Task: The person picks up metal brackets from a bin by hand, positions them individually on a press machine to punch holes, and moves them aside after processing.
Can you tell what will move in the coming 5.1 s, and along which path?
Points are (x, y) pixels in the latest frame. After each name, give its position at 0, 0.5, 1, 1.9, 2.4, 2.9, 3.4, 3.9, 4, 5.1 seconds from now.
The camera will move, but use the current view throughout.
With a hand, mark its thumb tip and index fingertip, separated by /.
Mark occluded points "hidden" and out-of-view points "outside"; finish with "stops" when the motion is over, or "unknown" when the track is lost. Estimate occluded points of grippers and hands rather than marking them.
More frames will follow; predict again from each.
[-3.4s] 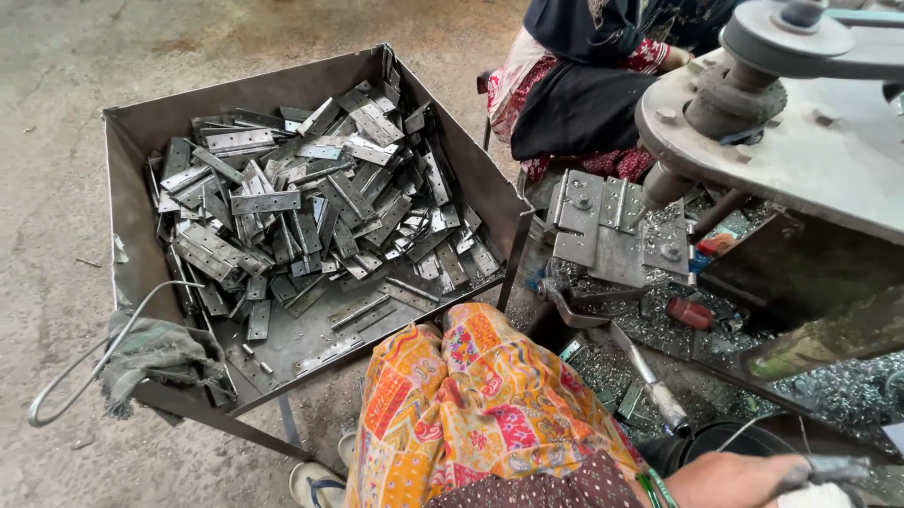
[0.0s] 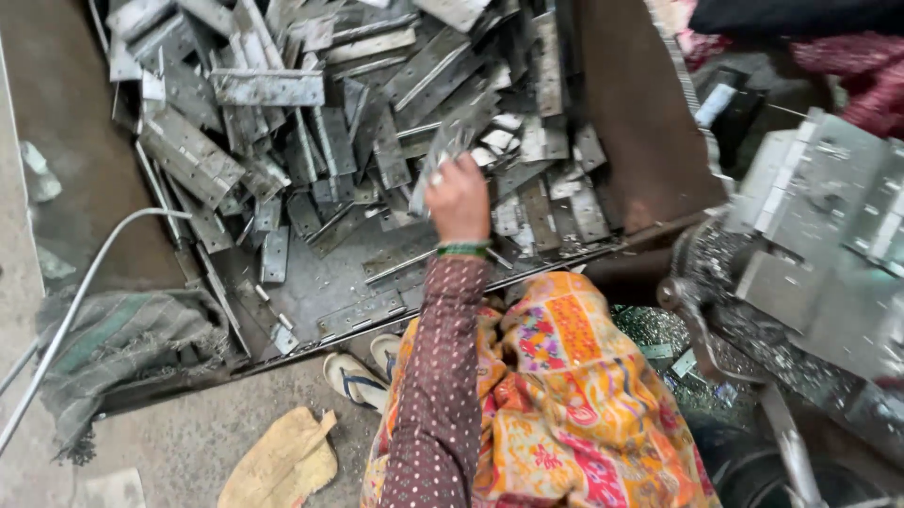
steel hinge: (444, 158) (549, 206) (793, 311) (841, 293) (826, 259) (846, 238) (853, 224) (814, 296) (825, 340) (843, 297)
metal press lever handle: (777, 416) (777, 416) (777, 416) (697, 418) (687, 419) (698, 425) (706, 427) (737, 429) stops
left hand: (464, 166)/(463, 168) (583, 245)/(552, 211) (800, 398)/(839, 353) (848, 388)/(841, 355) (835, 349)/(821, 314) (853, 326)/(838, 309) (861, 295)/(842, 283) (820, 405)/(806, 376) (835, 434)/(836, 394) (883, 397)/(863, 360)

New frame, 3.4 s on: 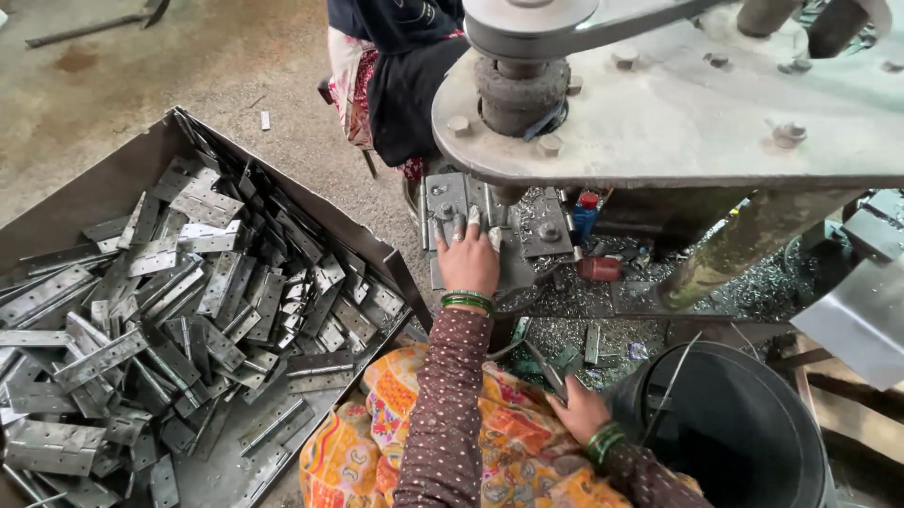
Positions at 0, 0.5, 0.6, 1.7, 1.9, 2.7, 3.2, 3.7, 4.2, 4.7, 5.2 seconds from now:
steel hinge: (487, 206) (499, 254) (510, 275) (499, 247) (495, 241) (493, 228) (491, 214) (498, 196) (487, 192) stops
steel hinge: hidden hidden hidden hidden hidden hidden hidden hidden hidden (328, 262) (334, 300)
metal press lever handle: (548, 371) (552, 357) (552, 355) (549, 356) (549, 368) (554, 370) (553, 371) (555, 370) (567, 352) (591, 364) (567, 362)
left hand: (488, 242)/(482, 241) (518, 310)/(508, 299) (518, 322)/(505, 300) (517, 286)/(501, 274) (512, 284)/(497, 276) (506, 284)/(497, 274) (503, 275)/(497, 266) (503, 250)/(500, 251) (370, 309)/(352, 287) (342, 268)/(338, 262) (333, 329)/(318, 325)
right hand: (549, 400)/(563, 380) (555, 391)/(575, 378) (556, 391)/(575, 374) (554, 389)/(575, 382) (550, 397)/(567, 388) (555, 397)/(568, 387) (553, 390)/(569, 380) (549, 387)/(567, 381) (566, 382)/(586, 373) (589, 399)/(606, 395) (565, 391)/(584, 390)

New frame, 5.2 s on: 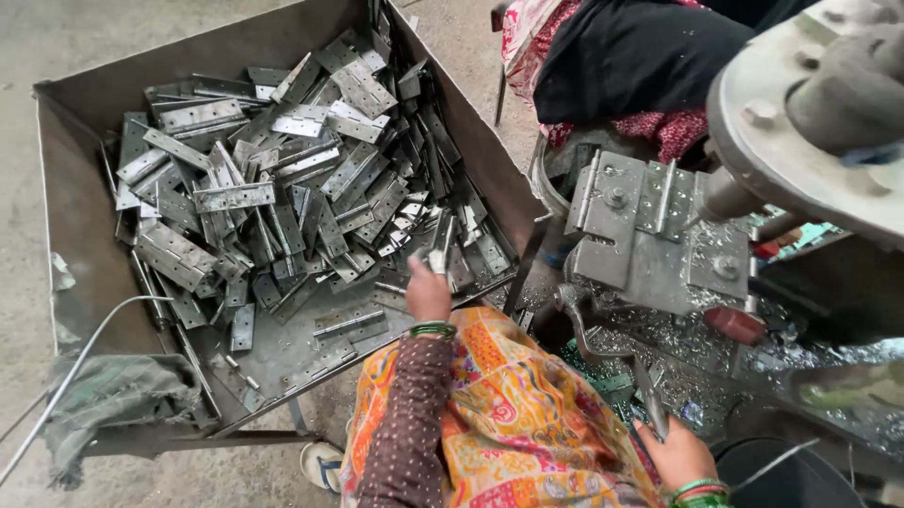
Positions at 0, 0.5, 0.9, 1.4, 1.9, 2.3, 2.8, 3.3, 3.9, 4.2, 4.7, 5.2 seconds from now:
steel hinge: (444, 243) (594, 290) (648, 288) (646, 248) (649, 259) (645, 228) (651, 216) (654, 204) (645, 217) (653, 297) (616, 257) (645, 260)
metal press lever handle: (650, 398) (638, 386) (642, 388) (635, 390) (629, 400) (641, 384) (648, 381) (648, 379) (645, 381) (652, 378) (649, 390) (645, 386)
left hand: (433, 270)/(419, 260) (575, 302)/(572, 290) (643, 360)/(632, 320) (655, 310)/(643, 296) (657, 318)/(646, 299) (651, 289)/(644, 274) (655, 277)/(646, 267) (650, 259)/(645, 253) (644, 277)/(636, 278) (650, 340)/(652, 315) (665, 287)/(665, 274) (660, 314)/(644, 297)
right hand: (638, 425)/(655, 432) (630, 420)/(651, 422) (632, 419)/(652, 425) (629, 419)/(643, 422) (620, 416)/(640, 416) (633, 412)/(658, 415) (638, 413)/(667, 414) (640, 414)/(667, 411) (640, 417)/(663, 419) (647, 416)/(670, 413) (642, 421)/(668, 413) (636, 420)/(659, 420)

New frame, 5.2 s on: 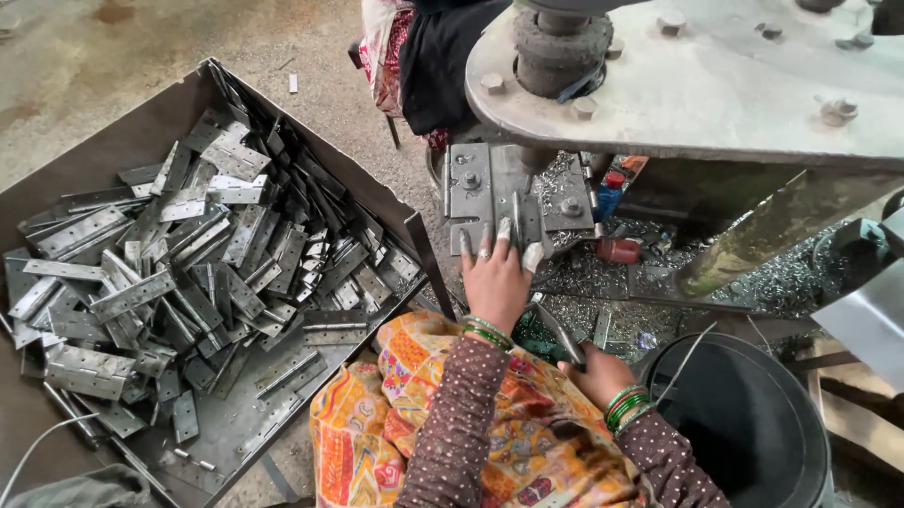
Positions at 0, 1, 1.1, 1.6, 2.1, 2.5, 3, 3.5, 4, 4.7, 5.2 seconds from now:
steel hinge: (516, 223) (517, 205) (514, 201) (517, 182) (511, 170) stops
steel hinge: hidden hidden hidden hidden hidden hidden hidden (287, 255) (353, 297) (511, 245) (518, 221)
metal press lever handle: (561, 333) (561, 349) (561, 336) (563, 341) (558, 347) (565, 338) (598, 344) (591, 345) (566, 344) (558, 337) (559, 355)
left hand: (527, 264)/(512, 255) (521, 257)/(513, 244) (521, 250)/(514, 240) (520, 236)/(516, 229) (515, 236)/(509, 238) (362, 291)/(351, 274) (286, 244)/(279, 239) (304, 259)/(296, 247) (341, 310)/(320, 297) (530, 294)/(511, 271) (525, 264)/(512, 247)
right hand: (560, 366)/(583, 359) (559, 365)/(577, 360) (565, 365)/(585, 354) (563, 365)/(576, 362) (550, 369)/(567, 363) (562, 366)/(584, 367) (593, 378)/(613, 377) (588, 378)/(604, 372) (563, 372)/(584, 369) (557, 368)/(583, 366) (558, 371)/(576, 369)

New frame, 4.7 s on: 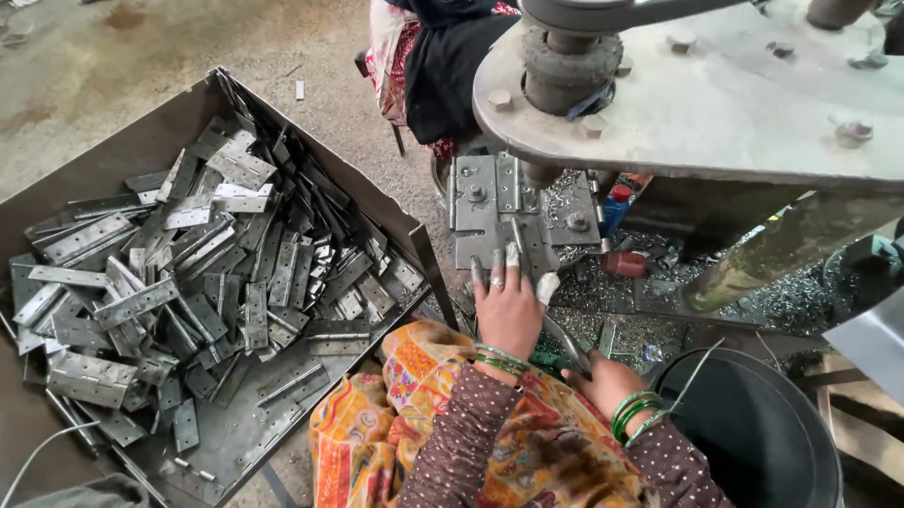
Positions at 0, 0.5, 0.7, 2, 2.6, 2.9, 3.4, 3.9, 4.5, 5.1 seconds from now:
steel hinge: (521, 248) (528, 224) (526, 213) (519, 176) (526, 213) (535, 258) (538, 253) (528, 249) (514, 227) (519, 217)
left hand: (539, 297)/(520, 273) (534, 267)/(521, 250) (529, 265)/(522, 250) (519, 218)/(516, 217) (537, 273)/(532, 264) (518, 300)/(523, 273) (541, 319)/(521, 277) (532, 296)/(536, 268) (532, 240)/(531, 227) (534, 256)/(518, 246)

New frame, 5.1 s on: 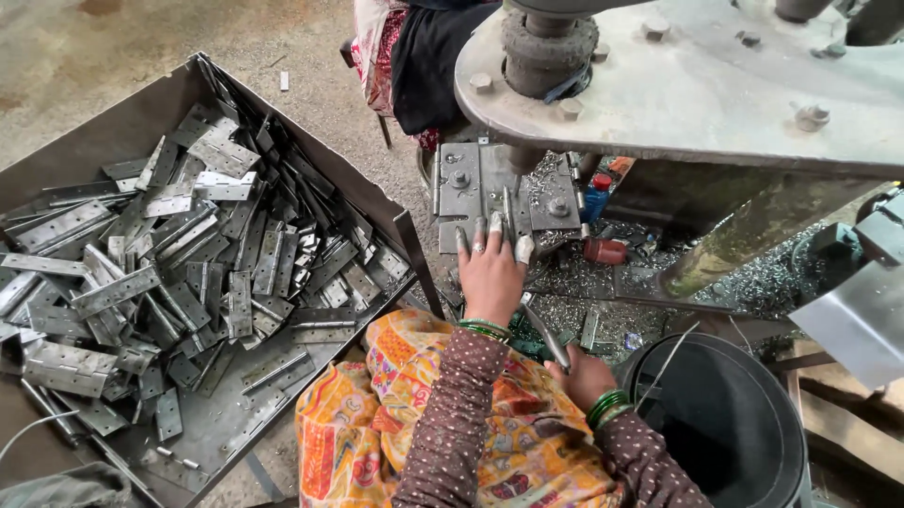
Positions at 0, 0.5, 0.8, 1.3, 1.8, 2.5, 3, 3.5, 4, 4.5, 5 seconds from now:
steel hinge: (507, 214) (507, 203) (509, 201) (507, 183) (511, 180) (502, 167) stops
steel hinge: hidden hidden hidden hidden hidden hidden hidden hidden hidden (255, 297) (223, 316)
metal press lever handle: (547, 336) (552, 331) (550, 345) (550, 339) (547, 348) (545, 336) (521, 337) (521, 337) (555, 325) (574, 332) (564, 338)
left hand: (522, 253)/(506, 243) (512, 246)/(504, 237) (513, 252)/(504, 243) (511, 235)/(507, 233) (511, 242)/(507, 238) (485, 259)/(483, 249) (275, 380)/(287, 368) (287, 377)/(301, 373) (303, 359)/(284, 345) (276, 300)/(263, 291) (237, 333)/(228, 334)
right hand: (548, 363)/(566, 362) (552, 359)/(577, 354) (547, 367)/(567, 364) (549, 363)/(569, 363) (544, 368)/(563, 366) (543, 363)/(560, 357) (441, 373)/(441, 357) (441, 304)/(437, 285) (570, 344)/(592, 325) (576, 365)/(593, 365) (563, 366)/(582, 368)

